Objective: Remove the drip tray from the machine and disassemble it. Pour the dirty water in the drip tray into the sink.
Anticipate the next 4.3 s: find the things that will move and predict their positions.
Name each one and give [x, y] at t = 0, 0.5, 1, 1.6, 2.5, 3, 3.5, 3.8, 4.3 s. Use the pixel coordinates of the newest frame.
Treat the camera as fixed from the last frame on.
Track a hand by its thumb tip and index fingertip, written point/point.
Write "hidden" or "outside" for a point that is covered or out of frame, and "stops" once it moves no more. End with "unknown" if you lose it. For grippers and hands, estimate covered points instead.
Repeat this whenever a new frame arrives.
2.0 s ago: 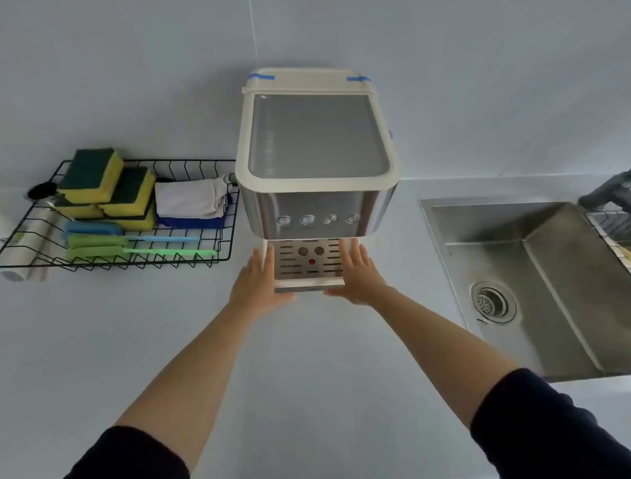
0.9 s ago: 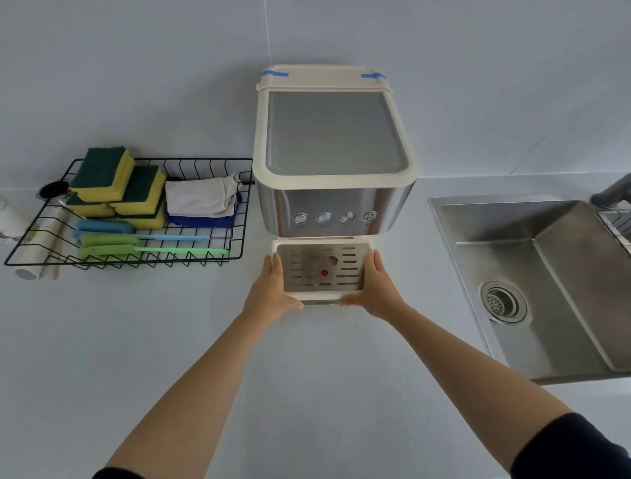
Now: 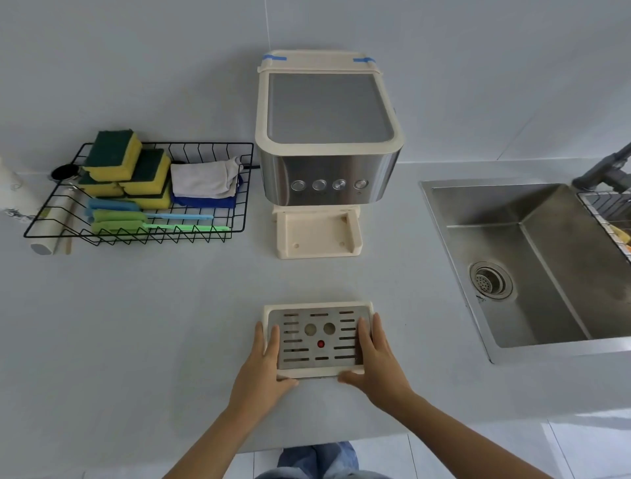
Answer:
slotted metal drip grate: [319, 338] [319, 337] [320, 336] [333, 329] [414, 286] [408, 284] stops
left hand: [301, 370]/[273, 314] [306, 367]/[286, 307] [313, 368]/[315, 318] [326, 355]/[326, 313] [412, 305]/[404, 276] [402, 302]/[396, 262] [386, 298]/[376, 253] [330, 331]/[302, 273] [305, 394]/[273, 305]
right hand: [336, 367]/[362, 306] [334, 367]/[339, 313] [330, 370]/[324, 323] [341, 353]/[337, 310] [428, 305]/[418, 277] [435, 298]/[409, 271] [401, 306]/[404, 257] [364, 355]/[373, 278] [340, 385]/[371, 298]

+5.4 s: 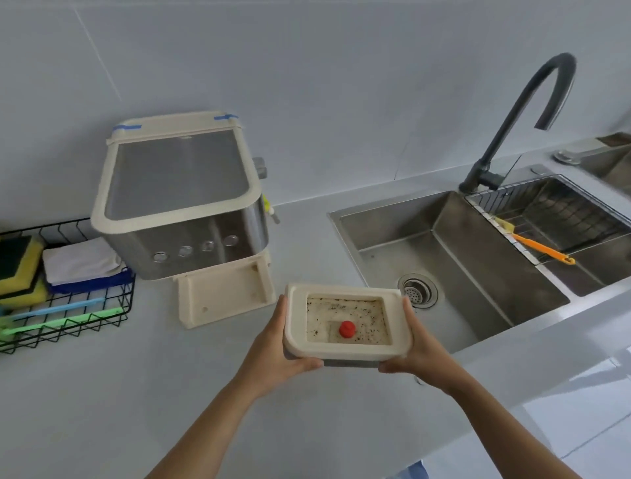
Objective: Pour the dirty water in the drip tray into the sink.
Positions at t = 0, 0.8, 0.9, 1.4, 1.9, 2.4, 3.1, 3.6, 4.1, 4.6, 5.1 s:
cream plastic drip tray with red float: [346, 324] [478, 248] [481, 244] [468, 246] [456, 251] [451, 257] [451, 253] [458, 247] [463, 279] [473, 240] [506, 238]
left hand: [323, 362]/[295, 287] [470, 276]/[446, 224] [472, 272]/[450, 220] [460, 267]/[433, 224] [445, 262]/[419, 227] [437, 254]/[411, 234] [445, 227]/[409, 228] [450, 221]/[410, 225] [450, 249]/[429, 260] [457, 225]/[427, 227] [472, 235]/[465, 245]
right hand: [381, 371]/[382, 301] [512, 276]/[488, 228] [512, 273]/[493, 223] [504, 273]/[475, 235] [496, 271]/[462, 246] [491, 271]/[458, 262] [475, 259]/[461, 264] [485, 250]/[466, 260] [485, 278]/[471, 288] [499, 249]/[495, 238] [547, 252]/[523, 205]

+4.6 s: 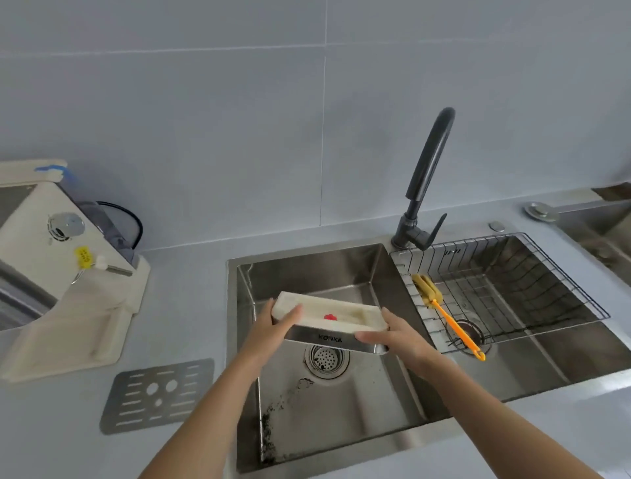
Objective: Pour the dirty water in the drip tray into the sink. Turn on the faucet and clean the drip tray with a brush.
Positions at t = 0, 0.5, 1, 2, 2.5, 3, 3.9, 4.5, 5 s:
cream plastic drip tray with red float: [330, 321] [369, 324] [353, 311] [359, 286] [365, 287] [367, 287] [373, 289] [385, 287] [396, 277]
sponge brush with orange handle: [445, 315] [445, 315] [445, 315] [445, 315] [445, 315] [445, 315] [451, 311] [471, 275] [444, 265]
left hand: [304, 304]/[290, 296] [321, 316]/[327, 324] [311, 307]/[312, 313] [322, 278]/[324, 285] [328, 279]/[331, 285] [330, 278]/[332, 285] [335, 278]/[337, 283] [344, 277]/[347, 282] [354, 265]/[355, 270]
right hand: [356, 337]/[359, 321] [404, 353]/[398, 285] [402, 317]/[403, 266] [425, 236]/[431, 233] [434, 235]/[435, 233] [436, 230]/[431, 234] [459, 319]/[453, 320] [496, 307]/[483, 298] [483, 277]/[447, 262]

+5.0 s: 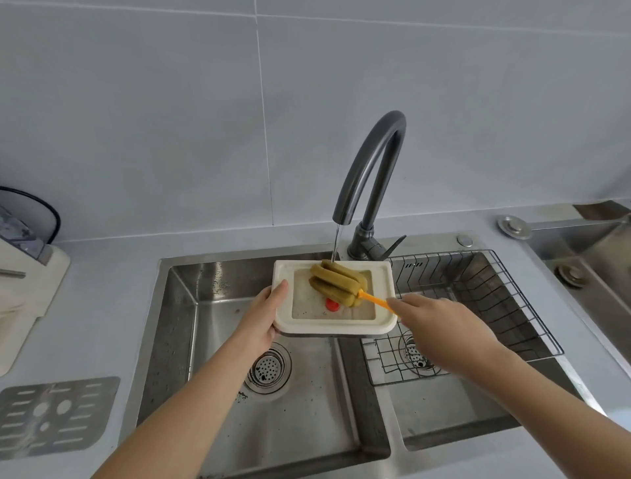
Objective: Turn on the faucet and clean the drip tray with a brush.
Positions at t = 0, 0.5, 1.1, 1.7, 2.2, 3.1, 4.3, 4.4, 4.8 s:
cream plastic drip tray with red float: [334, 297] [329, 301] [307, 297] [341, 325] [346, 303] [311, 288] [321, 287] [322, 285] [325, 272]
sponge brush with orange handle: [373, 299] [341, 297] [330, 301] [355, 297] [368, 275] [364, 272] [370, 274] [363, 273] [343, 274]
left hand: [287, 282]/[291, 285] [283, 275]/[293, 279] [264, 276]/[265, 274] [298, 282]/[308, 292] [307, 272]/[312, 278] [271, 274]/[271, 277] [288, 258]/[282, 250] [289, 253]/[284, 247] [297, 236]/[290, 231]
right hand: [417, 314]/[383, 292] [392, 310]/[351, 289] [382, 298]/[338, 288] [402, 293]/[358, 284] [406, 300]/[381, 277] [400, 291]/[376, 273] [411, 284]/[389, 290] [402, 286]/[376, 284] [384, 300]/[351, 275]

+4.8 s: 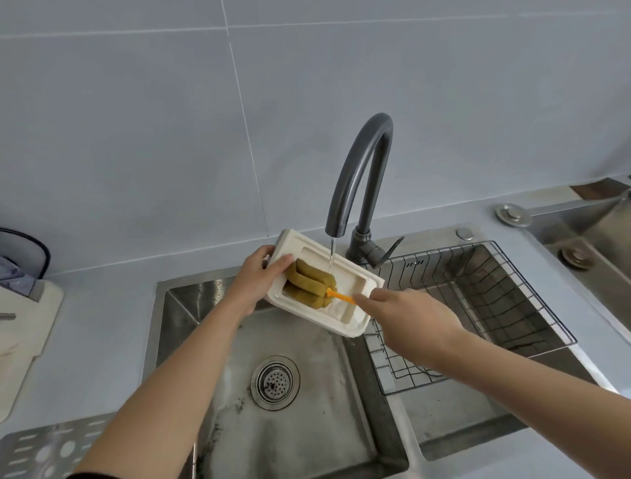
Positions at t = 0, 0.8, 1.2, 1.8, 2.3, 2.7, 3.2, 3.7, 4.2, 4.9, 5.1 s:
cream plastic drip tray with red float: [323, 283] [287, 286] [289, 304] [299, 306] [277, 298] [272, 286] [291, 285] [311, 271] [274, 279] [284, 297] [290, 300]
sponge brush with orange handle: [339, 296] [368, 302] [350, 284] [361, 287] [381, 304] [377, 326] [368, 333] [360, 317] [401, 291] [402, 334] [393, 337]
left hand: [291, 250]/[284, 244] [247, 262]/[245, 260] [246, 277]/[247, 276] [258, 279]/[259, 271] [234, 273]/[234, 268] [227, 271]/[222, 265] [251, 275]/[244, 269] [265, 260]/[263, 258] [228, 270]/[226, 268] [235, 290]/[237, 293] [240, 293]/[244, 293]
right hand: [386, 310]/[350, 286] [413, 305]/[368, 285] [422, 316]/[375, 292] [435, 324]/[383, 290] [457, 353]/[403, 317] [451, 371]/[402, 335] [439, 382]/[393, 345] [436, 361]/[384, 327] [471, 346]/[430, 309] [413, 347]/[404, 339] [407, 350]/[395, 340]

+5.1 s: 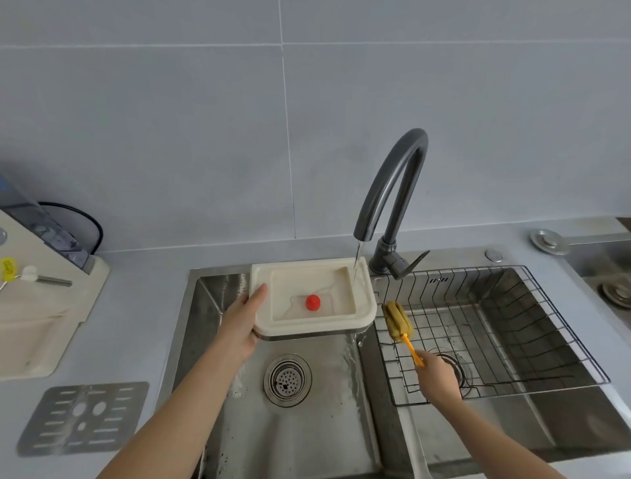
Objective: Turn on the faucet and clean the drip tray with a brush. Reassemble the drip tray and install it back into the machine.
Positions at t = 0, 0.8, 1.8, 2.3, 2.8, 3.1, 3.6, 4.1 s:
cream plastic drip tray with red float: [313, 298] [318, 298] [318, 301] [298, 330] [285, 372] [284, 376] [293, 370] [298, 342]
left hand: [267, 285]/[270, 286] [273, 285]/[275, 287] [270, 290]/[274, 291] [246, 311]/[257, 317] [260, 390]/[250, 352] [254, 384]/[238, 357] [274, 347]/[253, 355] [280, 321]/[267, 338]
right hand: [423, 365]/[411, 353] [423, 242]/[421, 256] [389, 243]/[408, 246] [339, 384]/[334, 299] [316, 409]/[309, 348] [319, 394]/[304, 370] [317, 360]/[316, 377] [325, 322]/[328, 347]

